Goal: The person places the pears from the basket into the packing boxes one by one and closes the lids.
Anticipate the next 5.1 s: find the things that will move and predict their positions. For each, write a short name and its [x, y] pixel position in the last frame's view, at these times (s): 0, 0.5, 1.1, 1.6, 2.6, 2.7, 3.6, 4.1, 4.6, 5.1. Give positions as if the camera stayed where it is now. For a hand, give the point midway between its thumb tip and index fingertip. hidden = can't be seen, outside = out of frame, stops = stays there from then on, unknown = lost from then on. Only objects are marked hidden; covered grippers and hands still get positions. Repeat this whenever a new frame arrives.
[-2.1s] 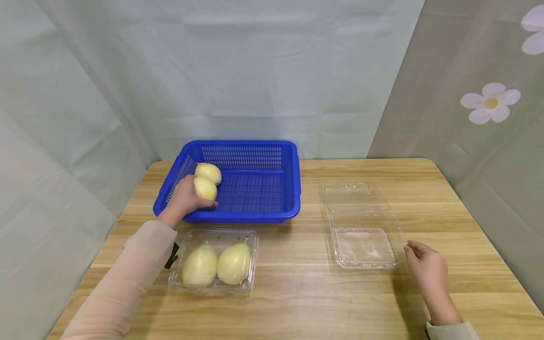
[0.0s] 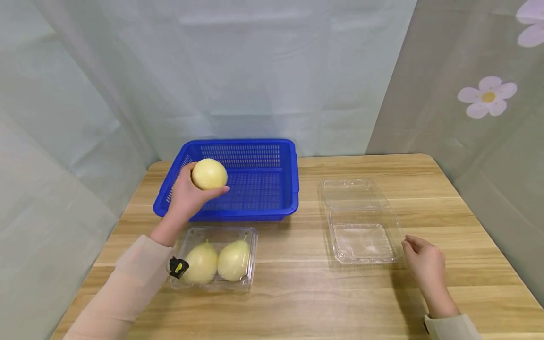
pale yellow pear: [209, 176] [230, 180] [260, 188] [286, 191] [329, 198] [333, 199] [342, 214] [348, 224] [349, 229] [348, 233]
left hand: [202, 175] [223, 181] [255, 189] [280, 191] [327, 198] [330, 199] [338, 216] [343, 226] [345, 231] [344, 239]

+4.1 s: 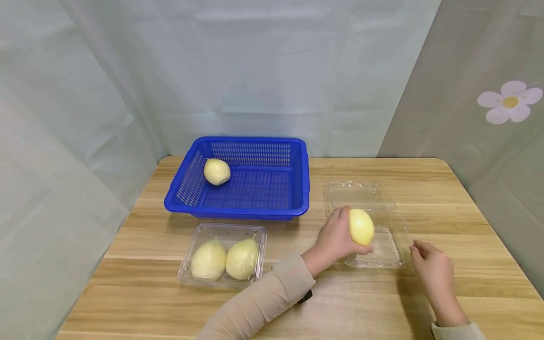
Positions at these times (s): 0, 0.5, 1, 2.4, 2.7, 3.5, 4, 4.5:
left hand: [353, 229] [355, 233] [354, 241] [356, 241] [357, 240] [357, 237] [355, 231] [350, 219]

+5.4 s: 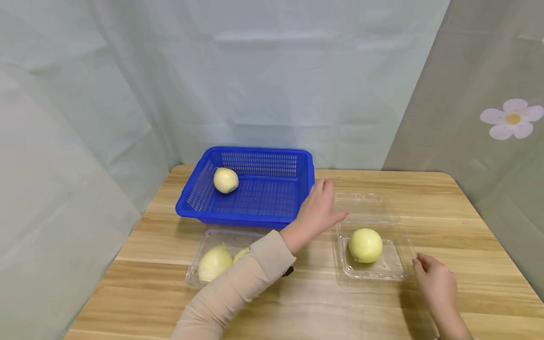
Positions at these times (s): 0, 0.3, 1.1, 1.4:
left hand: [332, 197] [323, 187] [301, 158] [289, 149]

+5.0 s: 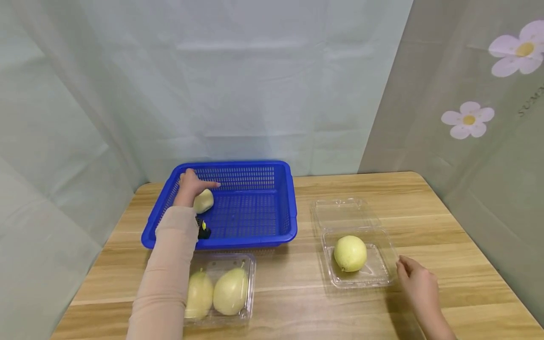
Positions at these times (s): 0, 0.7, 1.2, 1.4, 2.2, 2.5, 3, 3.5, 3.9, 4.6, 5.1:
pale yellow pear: [202, 200] [202, 199] [202, 199] [203, 199] [204, 199] [205, 198] [210, 194] [213, 190] [213, 187] [219, 180] [224, 171]
left hand: [193, 176] [193, 189] [192, 196] [192, 198] [195, 197] [196, 196] [200, 192] [201, 188] [201, 185] [208, 177] [215, 167]

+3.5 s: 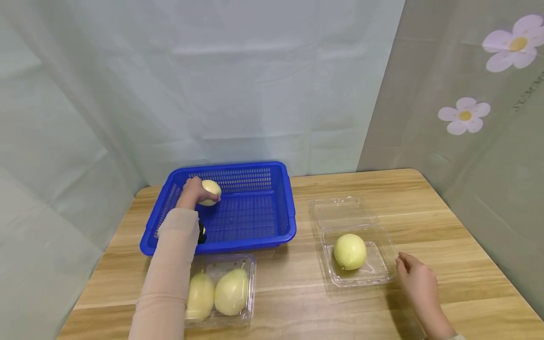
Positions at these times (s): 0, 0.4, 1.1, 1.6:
pale yellow pear: [209, 193] [209, 190] [214, 183] [220, 174]
left hand: [198, 190] [198, 188] [205, 180] [211, 170]

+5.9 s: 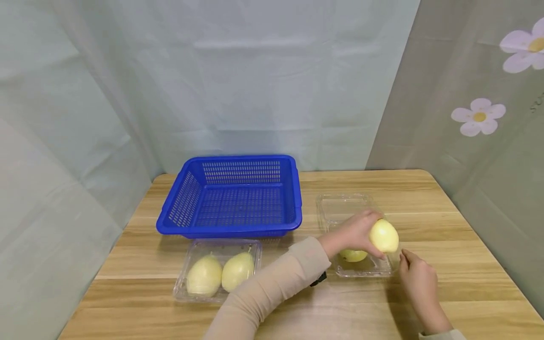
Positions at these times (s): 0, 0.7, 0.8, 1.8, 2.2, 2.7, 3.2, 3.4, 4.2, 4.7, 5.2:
pale yellow pear: [383, 237] [387, 250] [387, 251] [382, 253] stops
left hand: [376, 238] [381, 253] [381, 254] [374, 255] [369, 254] [364, 233] [338, 213] [326, 209] [316, 212] [318, 205] [313, 195]
right hand: [396, 254] [395, 254] [394, 254] [394, 253] [393, 253] [393, 254] [394, 243] [393, 227] [380, 206] [382, 202] [387, 198]

